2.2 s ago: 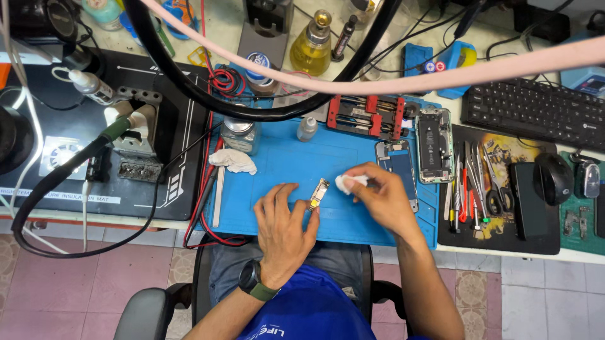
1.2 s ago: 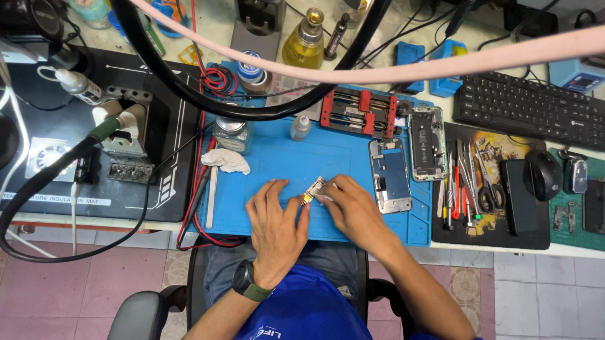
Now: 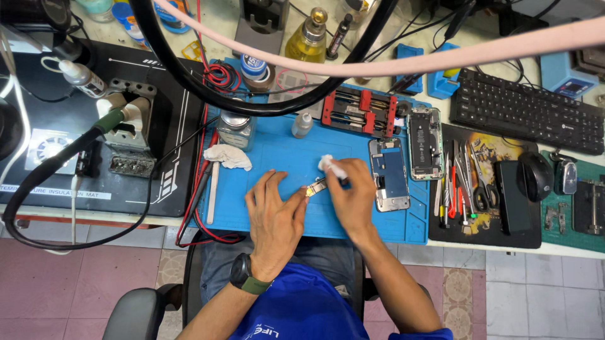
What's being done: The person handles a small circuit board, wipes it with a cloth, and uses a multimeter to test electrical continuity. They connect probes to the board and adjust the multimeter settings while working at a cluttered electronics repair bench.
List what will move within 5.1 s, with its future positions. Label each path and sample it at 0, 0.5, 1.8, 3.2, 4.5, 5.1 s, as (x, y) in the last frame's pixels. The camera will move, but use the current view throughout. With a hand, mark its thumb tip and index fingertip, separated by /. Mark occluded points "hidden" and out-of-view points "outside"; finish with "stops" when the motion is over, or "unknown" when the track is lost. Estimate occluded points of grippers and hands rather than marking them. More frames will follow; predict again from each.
small white wiping tissue: (331, 166) (333, 169) (370, 232) (278, 225) (235, 181) (235, 181)
black test probe: (201, 187) (201, 187) (201, 187) (201, 187) (168, 207) (387, 243)
left hand: (307, 201)/(306, 188) (306, 201)/(305, 188) (329, 222)/(317, 188) (265, 219)/(270, 205) (187, 225)/(175, 220) (209, 167)/(203, 159)
right hand: (331, 171)/(336, 163) (326, 171)/(329, 162) (362, 232)/(356, 223) (285, 224)/(283, 207) (256, 216)/(247, 190) (377, 220)/(381, 194)

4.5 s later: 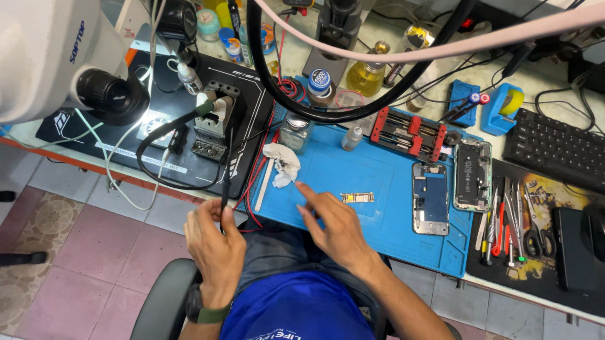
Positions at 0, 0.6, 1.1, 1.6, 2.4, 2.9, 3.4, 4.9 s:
black test probe: (226, 189) (419, 258) (384, 247) (384, 250) (403, 255) (413, 228) (410, 221) (394, 257)
red test probe: (259, 168) (255, 160) (251, 151) (373, 247) (397, 247) (392, 237) hidden (391, 244)
yellow multimeter: hidden outside outside outside outside outside outside (198, 60)
left hand: (237, 208)/(228, 202) (264, 164)/(260, 157) (248, 170)/(242, 171) (258, 148)/(261, 145) outside outside outside (245, 71)/(157, 37)
right hand: (297, 212)/(294, 186) (412, 234)/(419, 211) (370, 224)/(372, 211) (358, 228)/(370, 220) (388, 233)/(396, 224) (385, 218)/(391, 209) (378, 200)/(381, 189) (384, 232)/(390, 222)

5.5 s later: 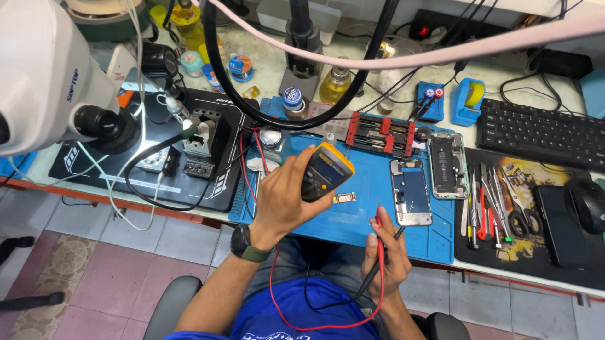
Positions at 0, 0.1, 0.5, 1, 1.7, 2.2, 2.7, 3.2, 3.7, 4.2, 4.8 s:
crumpled white cloth: (259, 165) (259, 165) (259, 165) (259, 165) (259, 165) (259, 165) (259, 165) (259, 165) (259, 165) (259, 165) (272, 169)
black test probe: (383, 255) (384, 255) (375, 249) (279, 167) (304, 189) (447, 258) (560, 191) (574, 176) (557, 268) (295, 208) (286, 202)
red test probe: (380, 244) (382, 244) (371, 237) (268, 146) (294, 164) (435, 223) (572, 168) (575, 157) (575, 261) (289, 205) (279, 193)
yellow multimeter: (323, 174) (322, 175) (313, 174) (330, 163) (312, 164) (299, 164) (300, 164) (277, 156) (231, 141) (140, 98) (145, 80)
glass bottle with metal cap: (270, 144) (270, 144) (270, 144) (271, 146) (272, 148) (388, 209) (553, 166) (537, 169) (534, 163) stops
left hand: (332, 192)/(310, 148) (328, 196)/(311, 151) (320, 190)/(303, 148) (314, 189)/(306, 177) (312, 205)/(298, 188) (312, 179)/(287, 146) (313, 177)/(290, 149) (284, 149)/(272, 133) (236, 146)/(220, 120) (177, 111)/(88, 95) (177, 85)/(104, 61)
right hand: (371, 233)/(376, 221) (372, 233)/(377, 221) (361, 227)/(365, 216) (274, 157)/(279, 135) (280, 169)/(291, 131) (406, 220)/(426, 194) (555, 168)/(588, 159) (551, 163)/(582, 156) (567, 216)/(560, 205) (292, 198)/(275, 175) (286, 187)/(279, 176)

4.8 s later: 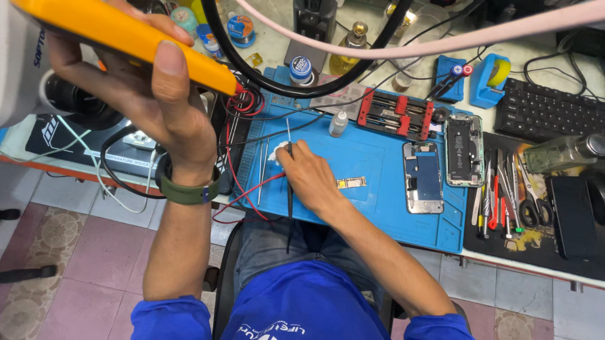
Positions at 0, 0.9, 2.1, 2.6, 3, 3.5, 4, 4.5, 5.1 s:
small white wiping tissue: (289, 171) (299, 184) stops
crumpled white cloth: (279, 151) (278, 151) (298, 155) stops
black test probe: (289, 184) (300, 188) (281, 214) (273, 235) (280, 261) (397, 232) (324, 174) (355, 158) (374, 218)
red test probe: (283, 175) (290, 177) (305, 188) (294, 215) (279, 251) (396, 221) (349, 152) (354, 148) (375, 206)
yellow multimeter: (132, 42) (199, 77) (239, 70) (227, 76) (264, 106) (295, 133) (288, 144) (296, 141) (289, 136)
small plastic dropper bottle: (337, 124) (337, 124) (337, 124) (337, 124) (337, 124) (337, 124) (313, 144) (348, 125) (341, 123)
metal tweezers: (261, 174) (261, 174) (261, 174) (270, 177) (281, 194) stops
left hand: (173, 50)/(78, 16) (239, 87)/(165, 53) (283, 76)/(208, 47) (276, 85)/(197, 54) (296, 132)/(246, 73) (310, 149)/(283, 105) (294, 148)/(270, 112) (306, 191)/(302, 159) (306, 171)/(281, 139)
right hand: (290, 168)/(283, 156) (285, 177)/(288, 153) (260, 205)/(266, 184) (280, 221)/(274, 205) (267, 245)/(276, 233) (371, 200)/(379, 188) (328, 157)/(313, 142) (343, 135)/(357, 119) (359, 183)/(370, 167)

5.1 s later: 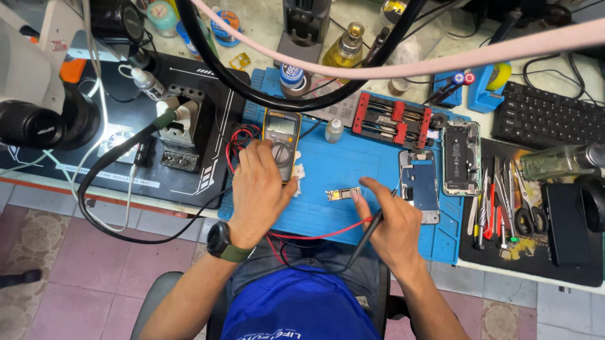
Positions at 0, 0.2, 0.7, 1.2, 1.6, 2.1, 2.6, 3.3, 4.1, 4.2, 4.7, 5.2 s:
small white wiping tissue: (296, 187) (296, 187) (296, 187) (295, 186) (278, 173) (481, 39) (426, 17) (418, 22) (422, 26) stops
crumpled white cloth: (299, 171) (299, 171) (300, 167) (301, 163) (278, 165) (475, 41) (424, 20) (412, 26) (415, 39) stops
black test probe: (369, 231) (361, 241) (347, 243) (305, 208) (288, 186) (473, 95) (432, 36) (427, 40) (380, 168) (374, 186) (338, 285) (358, 231)
red test probe: (371, 219) (360, 234) (345, 234) (304, 201) (316, 177) (447, 75) (472, 29) (457, 38) (434, 281) (413, 299) (327, 284) (353, 200)
yellow multimeter: (280, 144) (282, 146) (278, 148) (274, 154) (257, 149) (286, 161) (280, 162) (279, 164) (289, 155) (289, 155) (295, 156) (295, 173)
left hand: (298, 180)/(272, 147) (296, 166)/(273, 142) (279, 151)/(271, 155) (267, 152)/(244, 127) (246, 149)/(236, 130) (281, 161)/(266, 138) (275, 160)/(261, 139) (275, 162)/(262, 143) (285, 156)/(278, 140) (284, 155)/(277, 139) (292, 158)/(283, 140) (292, 176)/(285, 158)
right hand: (353, 194)/(365, 178) (340, 210)/(350, 196) (328, 210)/(334, 198) (291, 192)/(296, 169) (284, 175)/(288, 169) (493, 53)/(493, 52) (431, 24)/(431, 22) (419, 40)/(415, 28) (483, 325)/(476, 307) outside/(461, 329) (329, 241)/(325, 231) (348, 192)/(350, 180)

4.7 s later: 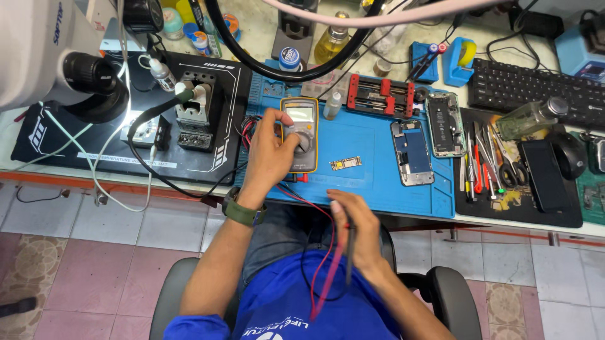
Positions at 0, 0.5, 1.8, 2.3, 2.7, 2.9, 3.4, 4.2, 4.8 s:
black test probe: (351, 246) (362, 199) (312, 189) (317, 187) (321, 189) (334, 189) (320, 195) (313, 186) (321, 187)
red test probe: (340, 246) (355, 171) (343, 175) (349, 172) (321, 180) (327, 182) (319, 183) (352, 174) (358, 164)
yellow multimeter: (299, 135) (299, 151) (303, 153) (301, 142) (303, 148) (310, 150) (304, 161) (305, 141) (304, 141)
left hand: (295, 136)/(287, 121) (296, 155)/(289, 138) (295, 150)/(285, 123) (292, 128)/(264, 103) (292, 129)/(267, 102) (290, 122)/(281, 104) (298, 157)/(295, 141) (290, 144)/(297, 131) (287, 139)/(296, 127)
right hand: (337, 206)/(333, 198) (349, 166)/(350, 154) (301, 167)/(311, 165) (304, 165)/(316, 159) (303, 169)/(324, 164) (312, 172)/(335, 169) (306, 173)/(316, 169) (309, 156)/(318, 154) (320, 172)/(309, 149)

